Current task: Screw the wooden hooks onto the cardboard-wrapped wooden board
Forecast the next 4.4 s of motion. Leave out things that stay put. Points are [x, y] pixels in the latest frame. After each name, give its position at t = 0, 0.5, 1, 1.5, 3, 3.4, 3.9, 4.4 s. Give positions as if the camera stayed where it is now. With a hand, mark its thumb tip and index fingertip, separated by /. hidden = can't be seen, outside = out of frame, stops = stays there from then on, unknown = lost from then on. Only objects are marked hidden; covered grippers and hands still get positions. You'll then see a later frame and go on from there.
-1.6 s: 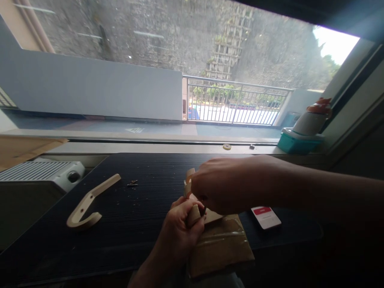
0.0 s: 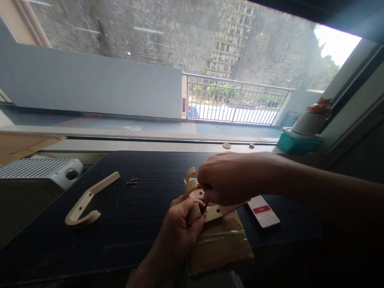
black-handled screwdriver: [206, 204] [207, 194] [209, 196] [207, 202] [208, 204] [208, 195] [207, 206] [216, 198]
left hand: [203, 214]/[206, 211] [203, 214]/[206, 212] [203, 214]/[206, 214] [203, 215]/[205, 213] [202, 215]/[206, 212] [202, 216]/[206, 213] [202, 216]/[206, 212] [203, 222]/[203, 198]
right hand: [215, 198]/[218, 199] [220, 192]/[224, 196] [222, 200]/[226, 204] [210, 198]/[225, 200] [215, 200]/[225, 201] [220, 200]/[222, 201] [212, 201]/[221, 203] [226, 199]/[230, 204]

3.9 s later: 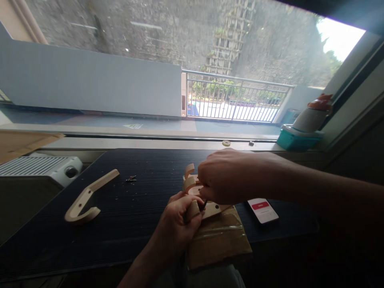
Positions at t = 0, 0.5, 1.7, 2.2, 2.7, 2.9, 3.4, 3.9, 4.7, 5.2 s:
black-handled screwdriver: [205, 202] [214, 194] hidden [208, 191] [207, 189] [207, 188] [197, 156] [195, 153] [194, 151] [198, 165]
curved wooden hook: [214, 208] [215, 208] [215, 209] [215, 207] [214, 207] [214, 208] [203, 177] [200, 176] [200, 176] [196, 178]
left hand: [201, 212]/[205, 208] [201, 219]/[202, 195] [205, 211]/[202, 202] [204, 211]/[202, 206] [204, 211]/[202, 206] [204, 217]/[202, 205] [196, 181]/[195, 169] [187, 183]/[191, 170] [184, 182]/[188, 172] [184, 183]/[187, 173]
right hand: [209, 197]/[219, 199] [224, 195]/[228, 200] unknown

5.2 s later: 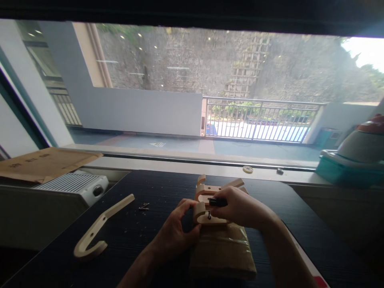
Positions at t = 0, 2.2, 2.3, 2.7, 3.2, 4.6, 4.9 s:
black-handled screwdriver: [216, 202] [228, 217] [227, 220] [224, 217] [224, 217] [228, 217] [227, 222]
small metal screw: [209, 216] [219, 221] [217, 223] hidden hidden hidden hidden
right hand: [211, 212]/[216, 216] [226, 220]/[221, 218] [225, 222]/[220, 221] [219, 220]/[215, 222] [219, 218]/[221, 227] [220, 220]/[221, 226] [223, 227]/[210, 218]

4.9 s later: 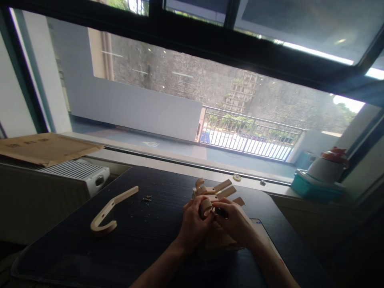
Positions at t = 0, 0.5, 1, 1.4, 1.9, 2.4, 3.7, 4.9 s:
black-handled screwdriver: [220, 212] [220, 217] [228, 184] [221, 190] [221, 190] [218, 195] [219, 197] [217, 200]
curved wooden hook: [208, 208] [208, 207] [219, 210] stops
right hand: [216, 216]/[207, 208] [216, 222]/[205, 211] [225, 175]/[226, 186] [216, 184]/[218, 192] [214, 192]/[215, 194] [217, 194]/[216, 196] [223, 199]/[225, 199] [220, 200]/[223, 198]

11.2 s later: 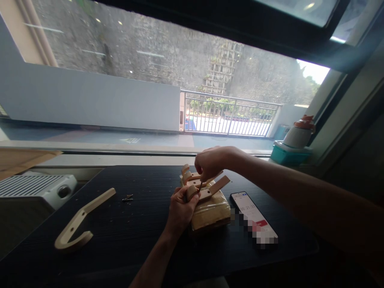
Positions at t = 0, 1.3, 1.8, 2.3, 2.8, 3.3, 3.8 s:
left hand: [198, 193]/[198, 193] [199, 194]/[198, 192] [198, 193]/[198, 191] [199, 196]/[198, 190] [196, 201]/[196, 188] [196, 199]/[192, 186] [196, 200]/[192, 190]
right hand: [205, 180]/[204, 177] [204, 182]/[207, 180] [202, 177]/[204, 178] [205, 178]/[203, 178] [205, 182]/[203, 179] [214, 178]/[210, 179] [199, 189]/[202, 189]

